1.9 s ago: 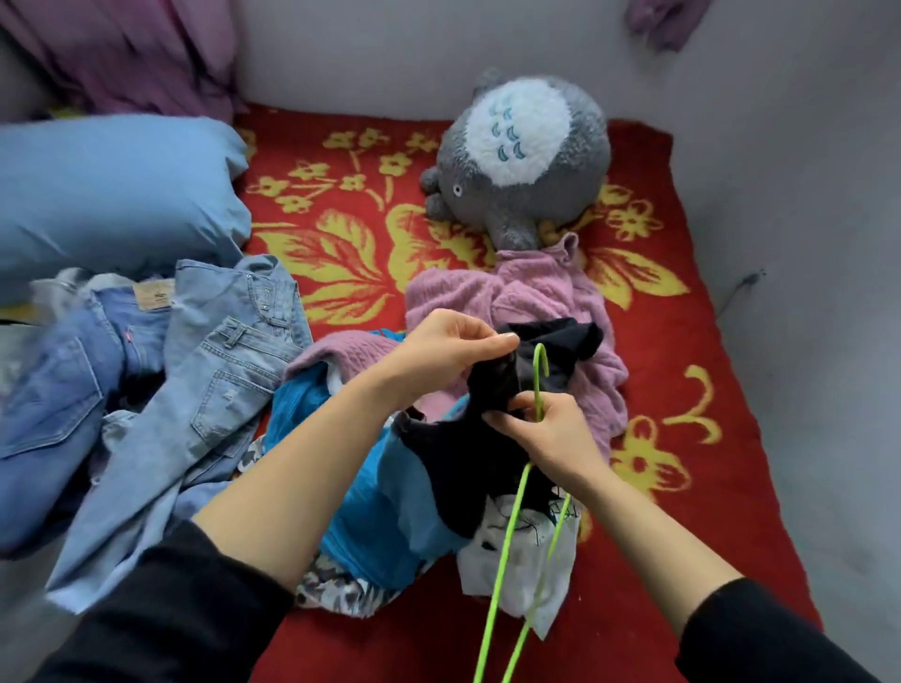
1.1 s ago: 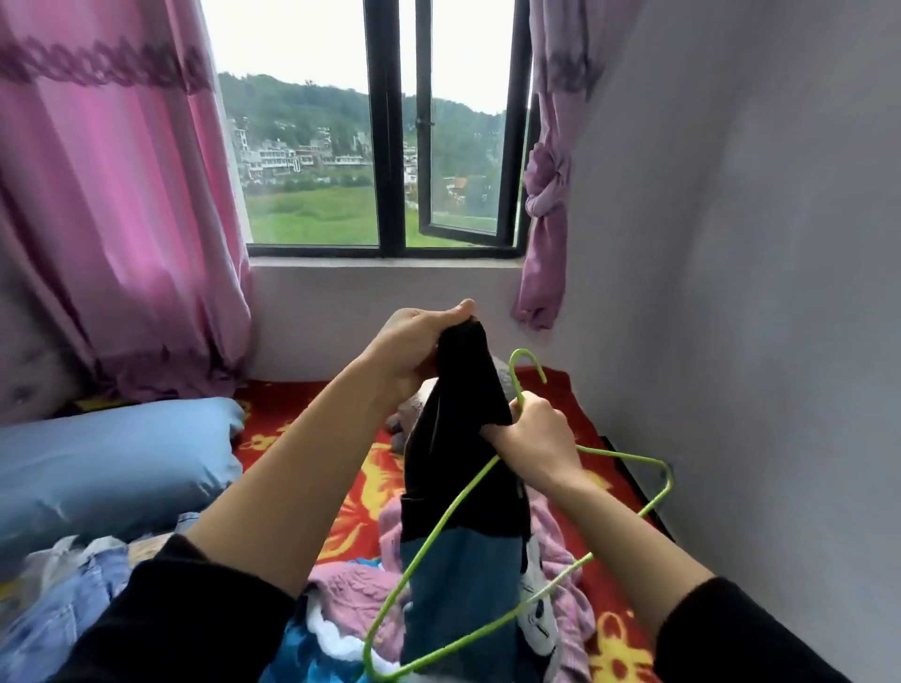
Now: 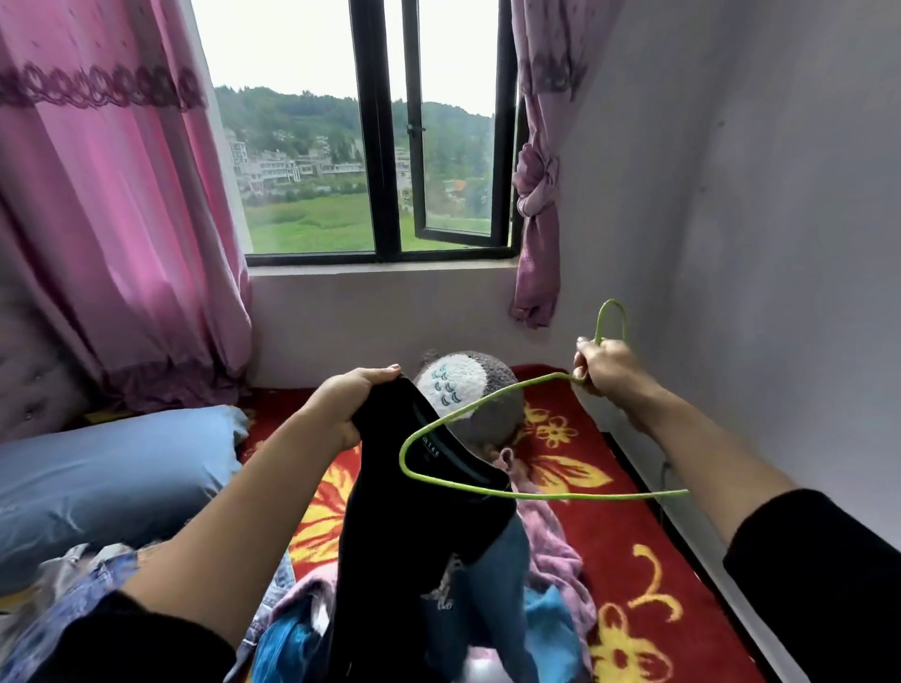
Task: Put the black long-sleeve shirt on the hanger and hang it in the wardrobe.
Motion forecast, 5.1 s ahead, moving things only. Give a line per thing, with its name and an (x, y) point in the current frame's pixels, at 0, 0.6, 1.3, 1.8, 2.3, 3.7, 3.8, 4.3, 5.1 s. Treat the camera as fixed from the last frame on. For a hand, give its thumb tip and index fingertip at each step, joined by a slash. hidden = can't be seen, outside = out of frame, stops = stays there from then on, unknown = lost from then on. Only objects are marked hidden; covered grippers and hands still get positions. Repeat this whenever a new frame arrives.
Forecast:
black long-sleeve shirt with teal sleeve: (415, 542) (412, 574) (403, 567) (431, 533) (418, 521) hidden hidden hidden hidden
green hanger: (584, 394) (543, 357) (489, 423) (522, 402) (476, 326) hidden hidden hidden hidden
left hand: (405, 376)/(405, 388) (413, 411)/(407, 402) (372, 376)/(377, 383) (312, 397)/(316, 395) (311, 352)/(309, 361) unknown
right hand: (580, 338)/(572, 365) (557, 331)/(543, 331) (489, 415)/(483, 446) (514, 391)/(528, 419) (450, 320)/(464, 339) unknown

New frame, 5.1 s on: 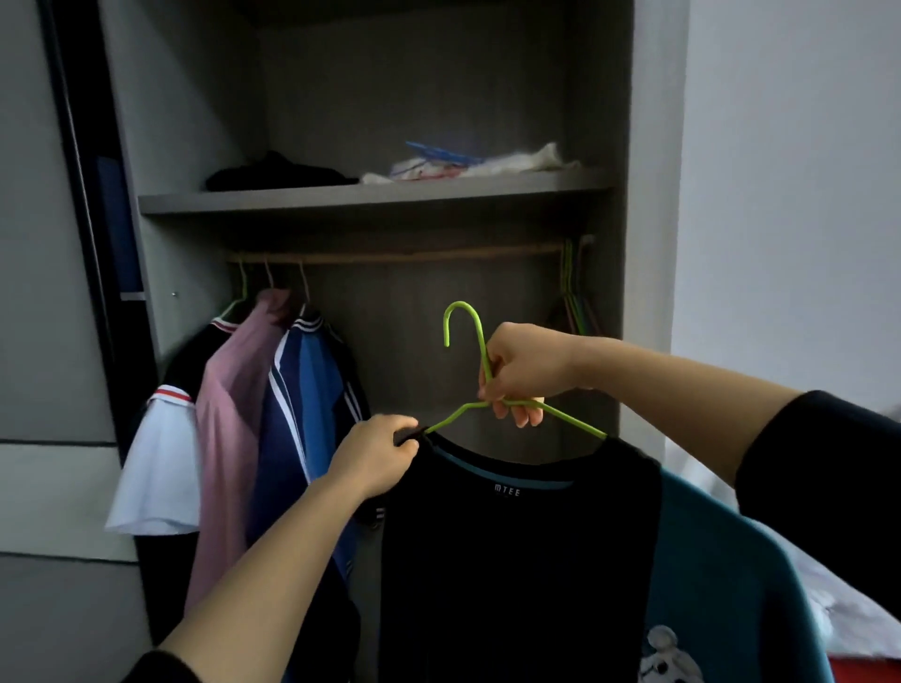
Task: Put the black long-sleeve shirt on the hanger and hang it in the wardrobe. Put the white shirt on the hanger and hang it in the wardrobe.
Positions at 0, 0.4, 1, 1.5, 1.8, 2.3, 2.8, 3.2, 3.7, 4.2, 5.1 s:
black long-sleeve shirt with teal sleeve: (528, 584) (443, 479) (371, 374) (355, 374) (350, 333) (350, 333) (350, 333) (350, 333) (350, 333) hidden hidden
green hanger: (490, 400) (415, 354) (364, 288) (343, 294) (338, 294) (338, 294) (338, 294) hidden hidden hidden hidden
pink hanger: hidden (565, 291) (565, 291) (565, 291) (565, 291) (565, 291) (564, 291) (554, 292) (526, 291) (568, 357) hidden
left hand: (414, 436)/(416, 415) (358, 354)/(362, 334) (325, 286)/(318, 245) (318, 287)/(315, 246) (324, 274)/(322, 246) (443, 267)/(447, 241) (459, 275)/(464, 250) (460, 274)/(464, 247) (467, 276)/(466, 238) (515, 295)/(515, 263) unknown
right hand: (485, 386)/(499, 403) (410, 344)/(420, 354) (361, 285)/(365, 287) (338, 295)/(343, 296) (350, 285)/(359, 296) (466, 292)/(472, 287) (555, 292)/(556, 282) (545, 296)/(545, 292) (501, 274)/(498, 287) (534, 335)/(535, 357) unknown

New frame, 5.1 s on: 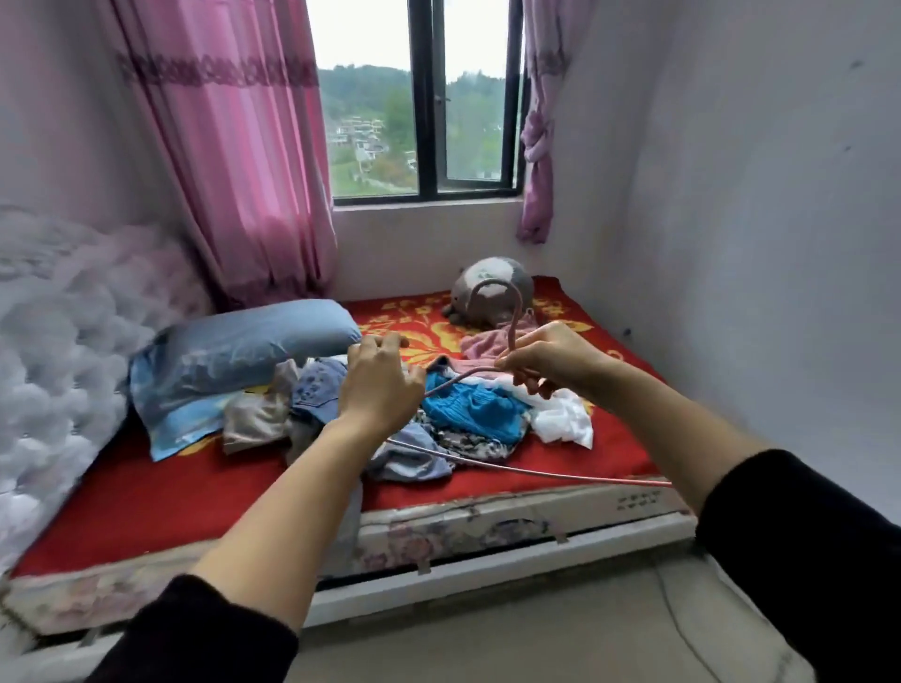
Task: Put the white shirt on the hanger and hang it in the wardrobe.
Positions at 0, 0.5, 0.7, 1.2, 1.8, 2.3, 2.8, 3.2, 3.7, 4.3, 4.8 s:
white shirt: (556, 414) (556, 414) (556, 414) (556, 414) (559, 414) (558, 411) (542, 311) (523, 246) (531, 210) (530, 234) (527, 233)
pink hanger: (507, 369) (542, 358) (559, 353) (604, 351) (588, 418) (597, 398) (584, 289) (570, 179) (575, 112) (561, 135) (540, 158)
left hand: (412, 363)/(402, 339) (487, 355)/(481, 346) (504, 359)/(499, 353) (544, 366)/(538, 366) (551, 392)/(553, 383) (555, 389)/(554, 389) (527, 269)/(529, 278) (498, 173)/(498, 181) (496, 130)/(485, 134) (515, 178)/(516, 191) (539, 174)/(537, 178)
right hand: (500, 364)/(501, 378) (539, 363)/(543, 364) (555, 359)/(565, 358) (606, 352)/(603, 359) (575, 410)/(588, 418) (595, 401)/(591, 399) (565, 300)/(579, 293) (553, 193)/(563, 192) (559, 123)/(570, 127) (554, 142)/(559, 146) (534, 169)/(538, 171)

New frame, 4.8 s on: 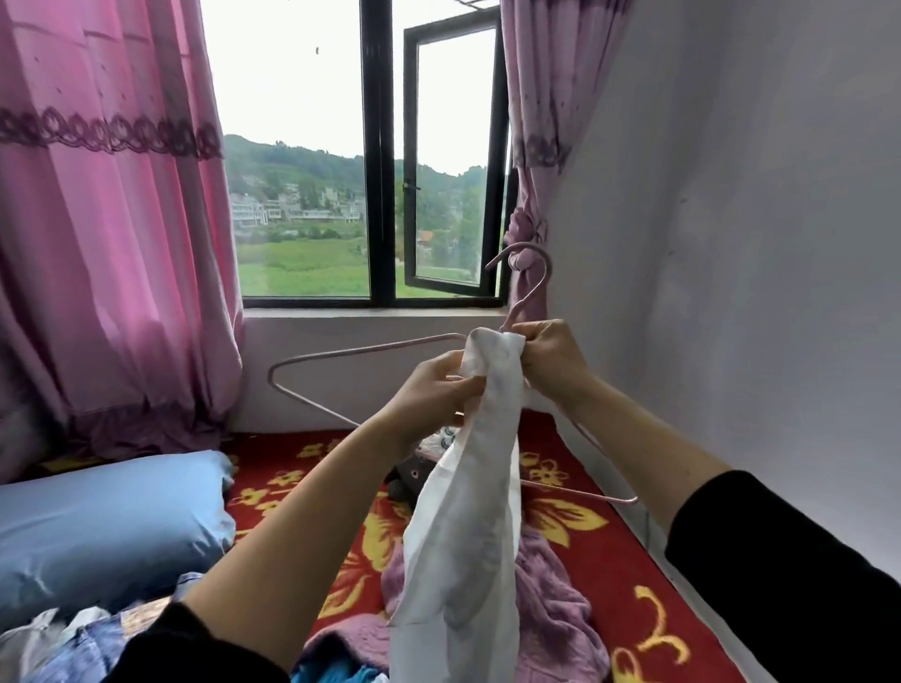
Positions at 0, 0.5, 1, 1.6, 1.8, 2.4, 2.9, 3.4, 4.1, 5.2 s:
white shirt: (467, 514) (433, 512) (425, 474) (445, 441) (448, 493) (393, 587) (392, 609) (406, 609) (387, 595) (397, 578)
pink hanger: (507, 327) (532, 380) (477, 365) (574, 264) (562, 330) (609, 434) (534, 466) (476, 450) (458, 444) (381, 408)
left hand: (502, 373)/(498, 373) (445, 322)/(440, 347) (363, 229)/(366, 244) (345, 285)/(342, 288) (380, 299)/(381, 311) (397, 363)/(353, 377) (403, 373)/(345, 411) (443, 478)/(423, 459) (447, 435)/(430, 452) (359, 400)/(333, 418)
right hand: (493, 347)/(501, 360) (492, 377)/(503, 398) (461, 390)/(478, 417) (575, 271)/(588, 294) (550, 340)/(568, 350) (605, 420)/(593, 442) (517, 455)/(518, 482) (456, 440)/(459, 472) (429, 509)/(450, 525) (549, 439)/(544, 455)

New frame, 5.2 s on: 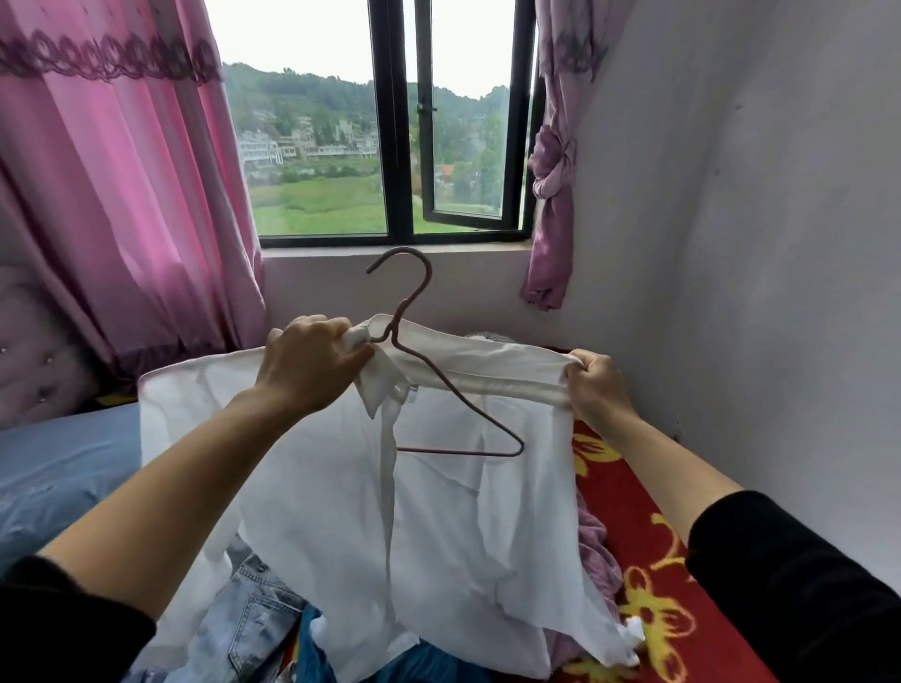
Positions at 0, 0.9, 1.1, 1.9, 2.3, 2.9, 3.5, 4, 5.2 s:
white shirt: (415, 500) (368, 441) (315, 458) hidden hidden hidden hidden hidden hidden
pink hanger: (394, 338) (301, 227) (229, 205) hidden hidden hidden hidden hidden hidden
left hand: (370, 330)/(346, 349) (213, 234)/(238, 266) (104, 250)/(137, 281) unknown
right hand: (570, 369)/(564, 386) (434, 249)/(444, 286) (395, 218)/(415, 256) unknown

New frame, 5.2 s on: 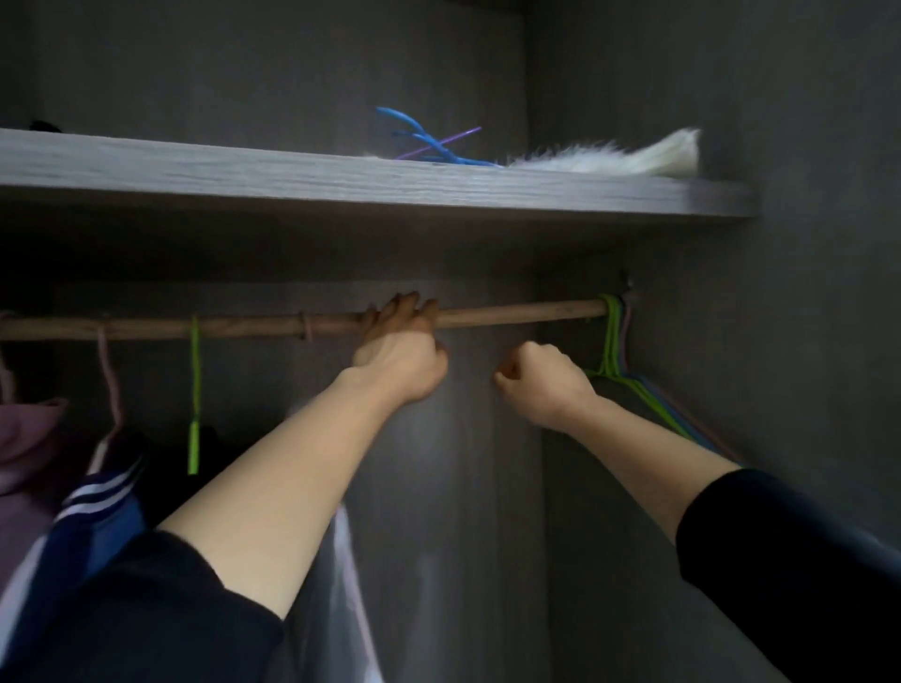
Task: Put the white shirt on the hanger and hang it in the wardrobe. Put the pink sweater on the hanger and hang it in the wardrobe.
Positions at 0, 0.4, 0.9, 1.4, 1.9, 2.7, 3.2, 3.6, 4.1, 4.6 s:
green hanger: (607, 372) (606, 368) (571, 359) (595, 424) outside hidden hidden hidden hidden hidden
left hand: (439, 337)/(435, 288) (453, 341)/(451, 315) (460, 346)/(451, 315) (498, 369)/(467, 321) outside unknown
right hand: (495, 371)/(506, 378) (621, 384)/(610, 362) (572, 370)/(580, 368) (580, 415)/(584, 439) outside unknown

